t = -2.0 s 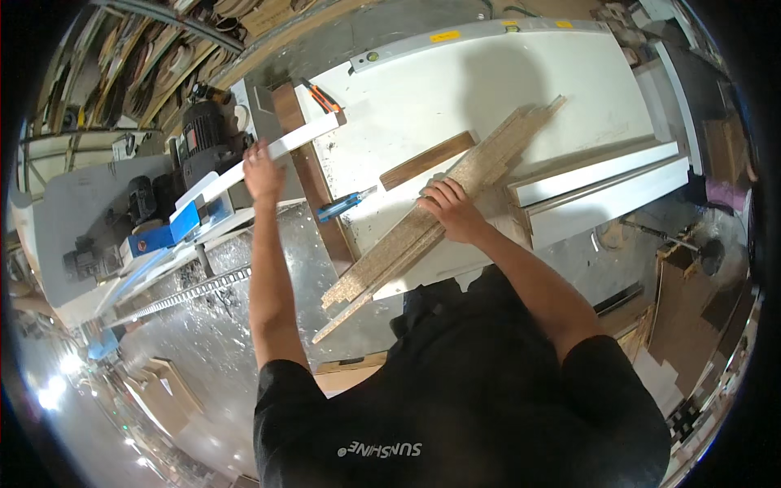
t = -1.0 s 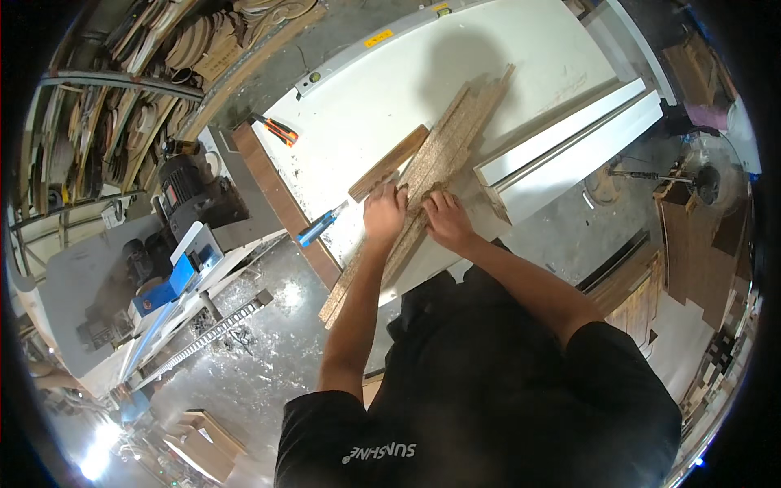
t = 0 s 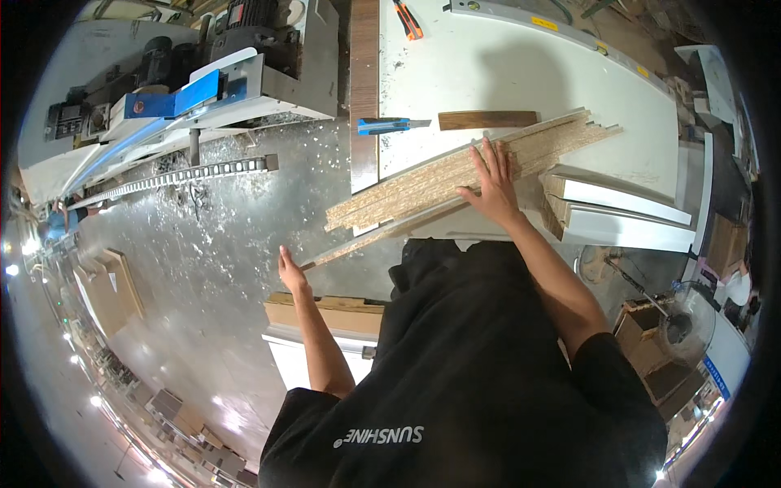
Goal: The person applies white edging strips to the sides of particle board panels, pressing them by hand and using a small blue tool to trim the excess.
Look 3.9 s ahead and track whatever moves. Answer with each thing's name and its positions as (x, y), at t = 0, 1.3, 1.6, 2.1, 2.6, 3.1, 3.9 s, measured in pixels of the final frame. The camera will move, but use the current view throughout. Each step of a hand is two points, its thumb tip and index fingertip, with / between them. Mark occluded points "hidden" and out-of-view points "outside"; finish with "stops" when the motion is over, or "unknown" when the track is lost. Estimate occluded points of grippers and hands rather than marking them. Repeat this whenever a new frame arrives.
bundle of white-faced particle board strips: (454, 181) (494, 151) (501, 147) (506, 145) (493, 85) (287, 205) (428, 189)
left hand: (285, 244)/(288, 244) (442, 205)/(409, 150) (492, 181)/(492, 119) (492, 179)/(488, 123) (507, 146)/(464, 65) (186, 223)/(193, 167) (375, 183)/(394, 169)
right hand: (460, 188)/(473, 146) (457, 240)/(461, 224) (461, 248)/(460, 236) (471, 248)/(470, 233) (431, 261)/(448, 195) (465, 246)/(446, 170) (434, 201)/(411, 186)

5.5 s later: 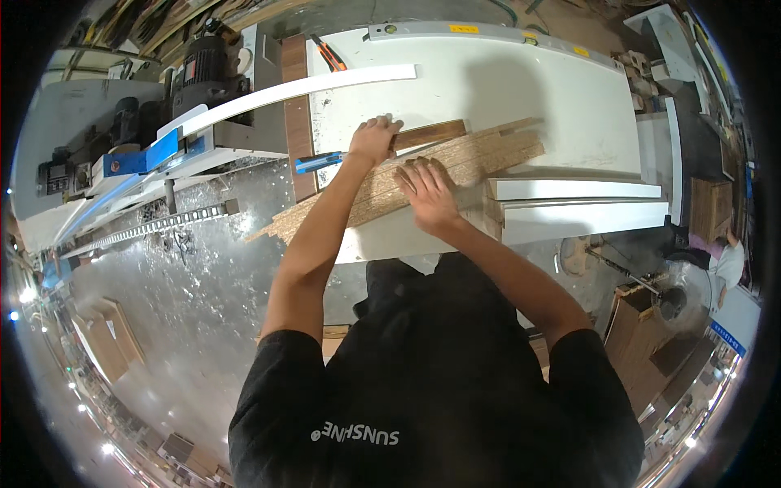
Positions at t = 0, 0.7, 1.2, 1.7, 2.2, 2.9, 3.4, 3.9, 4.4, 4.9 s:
bundle of white-faced particle board strips: (403, 183) (382, 189) (388, 186) (394, 183) (388, 185) (385, 184) (372, 187) (366, 190) (359, 194) (357, 193)
brown wooden block: (423, 134) (236, 250) (281, 232) (288, 227) (275, 224) (282, 222) (281, 222) (285, 220) (280, 215) (280, 210)
left hand: (394, 149)/(398, 123) (262, 262)/(257, 260) (300, 260)/(285, 249) (307, 253)/(290, 241) (293, 251)/(280, 240) (298, 251)/(284, 239) (299, 253)/(286, 239) (302, 253)/(292, 245) (290, 243)/(285, 229) (280, 229)/(280, 216)
right hand: (418, 202)/(398, 172) (377, 201)/(352, 176) (378, 212)/(351, 174) (377, 210)/(355, 171) (359, 218)/(338, 176) (334, 235)/(312, 190) (306, 237)/(287, 195) stops

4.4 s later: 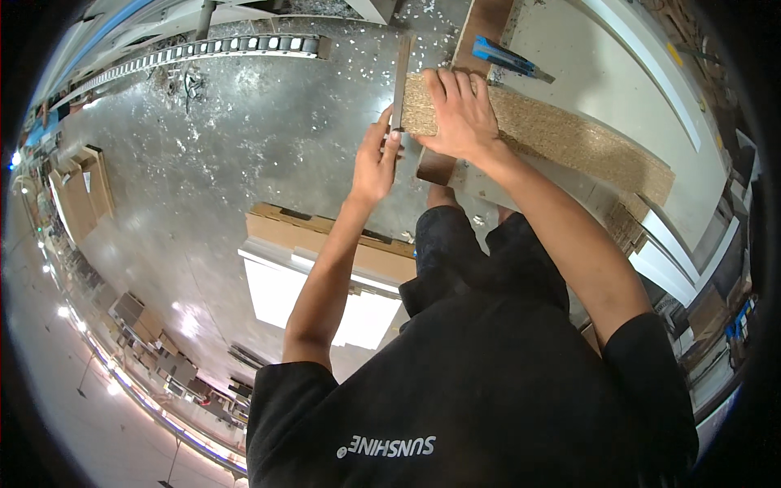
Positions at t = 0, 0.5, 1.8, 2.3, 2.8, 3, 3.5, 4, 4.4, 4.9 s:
bundle of white-faced particle board strips: (537, 128) (536, 126) (519, 122) (556, 131) (568, 144) (561, 139) (515, 117) (502, 113) stops
brown wooden block: (400, 88) (403, 82) (411, 75) (495, 26) (577, 98) stops
blue utility knife: (509, 60) (509, 60) (509, 60) (509, 60) (513, 59) (511, 35) (415, 152) (419, 154) (419, 139) (419, 125)
left hand: (402, 133)/(391, 108) (395, 108)/(392, 89) (399, 86)/(411, 75) (477, 58)/(467, 28) (505, 66)/(516, 42) (496, 44)/(496, 23) (399, 159)/(409, 149) (405, 158)/(417, 149) (406, 142)/(415, 132) (406, 128)/(414, 119)
right hand: (422, 131)/(429, 72) (423, 134)/(431, 71) (428, 135)/(435, 74) (418, 135)/(427, 76) (410, 141)/(419, 89) (414, 143)/(425, 85) (429, 135)/(437, 72) stops

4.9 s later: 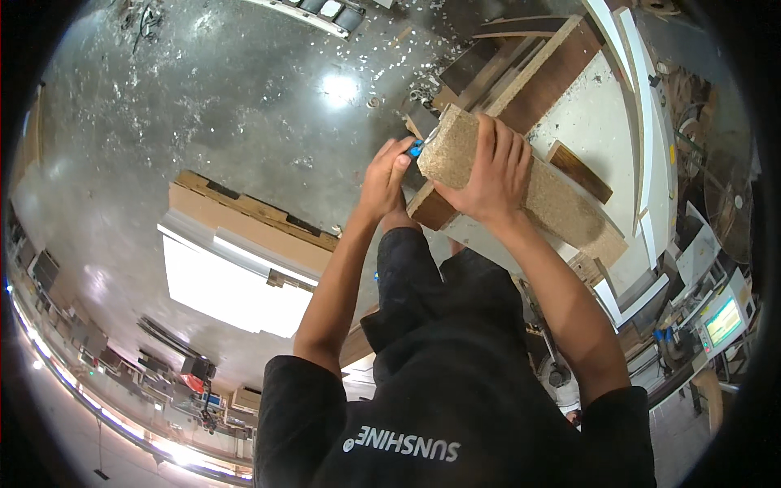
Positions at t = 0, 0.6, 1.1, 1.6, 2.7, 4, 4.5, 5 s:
bundle of white-faced particle board strips: (531, 183) (523, 182) (534, 192) (575, 225) (575, 211) (590, 247) (640, 281) (639, 295)
blue utility knife: (416, 149) (430, 129) (442, 105) (383, 198) (500, 222) stops
left hand: (409, 154)/(414, 141) (422, 135)/(428, 123) (430, 111)/(431, 96) (375, 195)/(374, 180) (432, 150)/(483, 94) (427, 248)/(458, 146) (548, 220)/(535, 160) (632, 259)/(615, 221)
right hand: (441, 173)/(481, 111) (445, 174)/(484, 113) (443, 171)/(486, 111) (441, 168)/(485, 106) (546, 207)/(525, 197) (580, 232)/(586, 211) (646, 257)/(636, 237) (639, 271)/(634, 257)

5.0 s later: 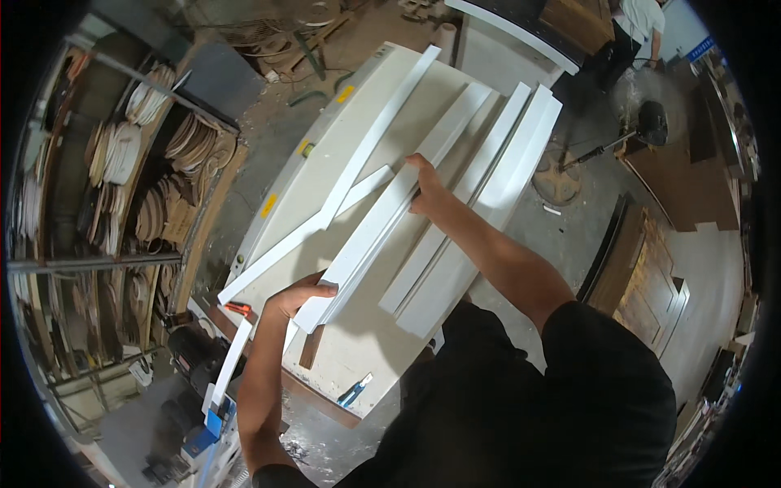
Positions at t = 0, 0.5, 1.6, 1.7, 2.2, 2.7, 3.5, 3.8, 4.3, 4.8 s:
bundle of white-faced particle board strips: (390, 213) (436, 193) stops
white-faced particle board strip: (376, 134) (376, 134) (376, 134) (376, 134) (372, 131) (340, 186) (316, 271) (306, 302) (318, 304) (314, 285)
white-faced particle board strip: (231, 364) (231, 364) (231, 364) (231, 364) (231, 364) (231, 364) (231, 364) (231, 364) (231, 364) (289, 261)
left hand: (336, 291)/(342, 275) (388, 284)/(388, 254) (377, 290)/(391, 282) (375, 291)/(388, 288) (355, 198)/(326, 189) (303, 263)/(289, 249) (277, 354)/(265, 346) (278, 377)/(263, 368) (283, 379)/(268, 367) (270, 326)/(253, 310)
right hand: (405, 156)/(398, 165) (422, 140)/(428, 132) (508, 77)/(513, 83) (502, 82)/(509, 87) (481, 106)/(492, 103) (458, 133)/(447, 120) (336, 261)/(326, 257) (318, 300)/(305, 295) (321, 309)/(309, 302) (317, 302)/(314, 298)

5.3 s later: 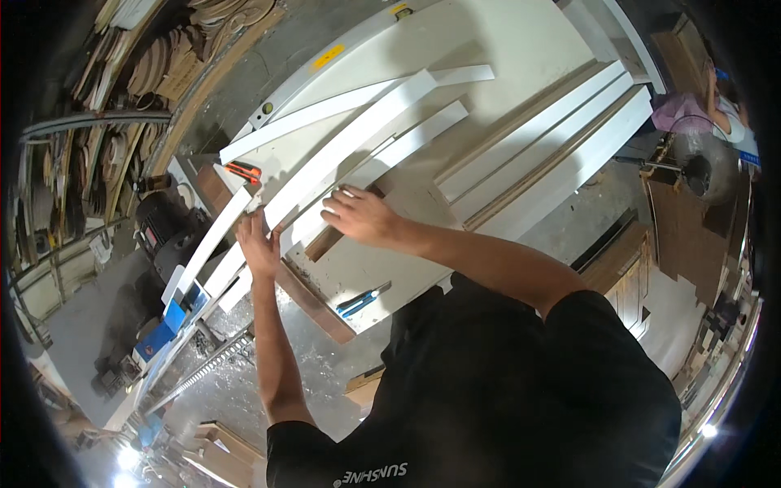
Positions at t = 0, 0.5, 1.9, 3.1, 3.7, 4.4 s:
white-faced particle board strip: (348, 101) (348, 101) (348, 101) (351, 188) (341, 206) (328, 212)
white-faced particle board strip: (311, 174) (328, 200) hidden hidden hidden hidden
white-faced particle board strip: (210, 242) (210, 242) (318, 153) (353, 175) (277, 254) hidden
left hand: (280, 225)/(262, 208) (307, 234)/(294, 212) (288, 181)/(272, 159) (336, 221)/(316, 207) (320, 242)/(304, 231) (226, 250)/(195, 236)
right hand: (338, 220)/(328, 210) (370, 166)/(355, 158) (377, 212)/(361, 186) (379, 164)/(355, 148) (402, 159)/(382, 149) (391, 212)/(353, 177)

